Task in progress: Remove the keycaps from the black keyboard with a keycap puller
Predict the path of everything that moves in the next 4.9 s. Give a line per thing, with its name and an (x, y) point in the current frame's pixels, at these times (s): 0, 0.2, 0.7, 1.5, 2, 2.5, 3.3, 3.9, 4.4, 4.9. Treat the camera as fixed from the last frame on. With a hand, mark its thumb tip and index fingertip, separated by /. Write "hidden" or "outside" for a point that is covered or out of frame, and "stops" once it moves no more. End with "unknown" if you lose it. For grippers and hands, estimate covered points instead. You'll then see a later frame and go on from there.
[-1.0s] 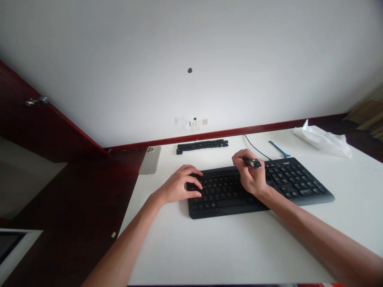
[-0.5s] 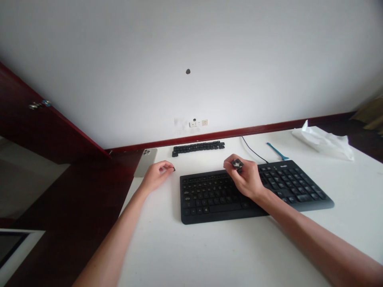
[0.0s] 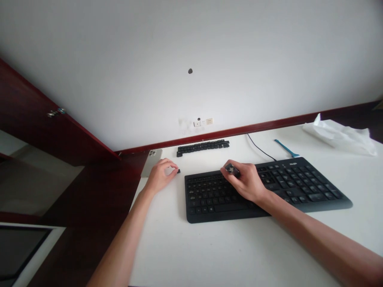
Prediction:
black keycap: (178, 171) (177, 169) (183, 163) (184, 162) (182, 157) stops
left hand: (177, 169)/(178, 170) (178, 171)/(179, 172) (183, 165)/(185, 167) (182, 165)/(184, 165) (184, 157)/(186, 159) (186, 155)/(186, 155) (212, 180)/(207, 184) (210, 176)/(200, 187) (193, 177)/(192, 183) (201, 193)/(203, 195)
right hand: (222, 171)/(231, 177) (222, 170)/(234, 177) (223, 172)/(234, 177) (222, 172)/(234, 177) (221, 171)/(233, 176) (223, 169)/(233, 176) (222, 161)/(218, 171) (222, 161)/(218, 170) (216, 168)/(214, 167) (213, 172)/(212, 169)

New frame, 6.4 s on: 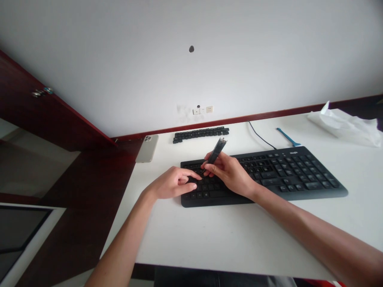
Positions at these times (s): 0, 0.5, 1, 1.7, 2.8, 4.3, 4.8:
left hand: (197, 187)/(200, 181) (195, 189)/(200, 182) (193, 191)/(200, 181) (187, 193)/(200, 182) (212, 205)/(201, 180) stops
right hand: (206, 165)/(206, 161) (203, 168)/(203, 165) (201, 167)/(201, 166) (201, 167)/(201, 165) (203, 167)/(203, 166) (202, 168)/(201, 169) (204, 164)/(203, 164)

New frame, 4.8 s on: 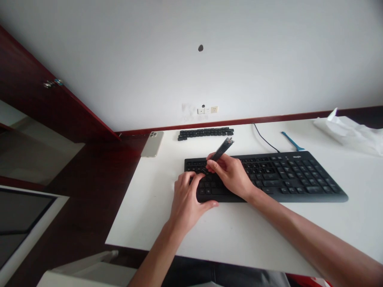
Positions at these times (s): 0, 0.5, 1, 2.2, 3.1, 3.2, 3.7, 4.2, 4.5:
black keycap puller: (220, 151) (216, 151) (212, 153) (219, 202) (220, 197) (219, 198) (218, 195) (217, 199) (216, 204)
left hand: (213, 202)/(206, 176) (213, 202)/(206, 177) (214, 203)/(207, 176) (200, 183)/(201, 182) (193, 187)/(198, 170) (199, 190)/(203, 171) (206, 185)/(221, 173) (213, 191)/(228, 176) (215, 191)/(227, 174)
right hand: (208, 161)/(208, 162) (207, 163)/(207, 165) (204, 165)/(204, 168) (204, 189)/(204, 189) (200, 180)/(207, 183) (201, 180)/(206, 183) (199, 183)/(202, 187) (194, 191)/(207, 199) (193, 196)/(206, 201)

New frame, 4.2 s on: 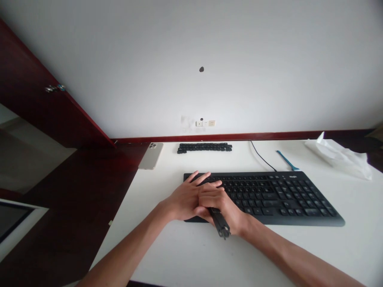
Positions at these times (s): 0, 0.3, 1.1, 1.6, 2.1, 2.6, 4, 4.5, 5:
black keycap puller: (218, 220) (218, 226) (220, 224) (238, 193) (241, 183) (242, 176) (241, 173) stops
black keycap: hidden hidden hidden (203, 193) (204, 196) (201, 190) (179, 168) (189, 159) (190, 152)
left hand: (213, 210)/(228, 194) (214, 210)/(227, 191) (212, 203)/(223, 190) (212, 208)/(218, 181) (201, 196)/(208, 197) (200, 189)/(200, 190) (176, 170)/(177, 170) (186, 160)/(187, 162) (190, 154)/(192, 153)
right hand: (195, 211)/(208, 219) (194, 216)/(206, 222) (197, 209)/(208, 217) (216, 176)/(221, 194) (222, 169)/(228, 188) (224, 166)/(231, 184) stops

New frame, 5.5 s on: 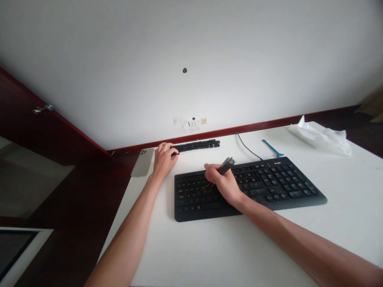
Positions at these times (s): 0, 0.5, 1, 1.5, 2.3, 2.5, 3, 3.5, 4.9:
black keycap puller: (223, 168) (224, 167) (223, 167) (225, 167) (224, 166) (222, 167) (221, 161) (224, 158) (214, 163)
left hand: (176, 155)/(178, 155) (168, 157)/(170, 147) (168, 156)/(168, 147) (189, 155)/(191, 153) (203, 171)/(201, 175) (201, 170)/(199, 174) (201, 171)/(199, 173) (197, 181)/(196, 186) (194, 194)/(198, 193)
right hand: (205, 163)/(215, 179) (204, 164)/(215, 179) (204, 164)/(215, 179) (217, 158)/(211, 169) (215, 155)/(217, 171) (210, 158)/(215, 170) (207, 161)/(212, 166) (211, 156)/(218, 167) (201, 168)/(205, 168)

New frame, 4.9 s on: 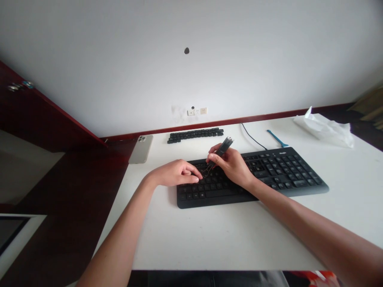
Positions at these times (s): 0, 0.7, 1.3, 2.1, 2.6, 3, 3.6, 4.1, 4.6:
black keycap puller: (221, 150) (220, 151) (216, 153) (212, 157) (206, 165) (220, 164) (209, 208) (212, 211) (211, 217)
left hand: (199, 181)/(202, 181) (200, 185)/(202, 182) (198, 189)/(203, 182) (195, 180)/(201, 179) (195, 182)/(199, 182) (197, 183)/(200, 182) (196, 186)/(196, 186) (194, 181)/(200, 179) (201, 167)/(209, 166)
right hand: (208, 154)/(210, 156) (208, 156)/(209, 157) (204, 163)/(205, 161) (203, 170)/(201, 167) (202, 177)/(204, 176) (205, 173)/(206, 175) (198, 197)/(202, 191) (200, 194)/(198, 188) (197, 194)/(198, 195)

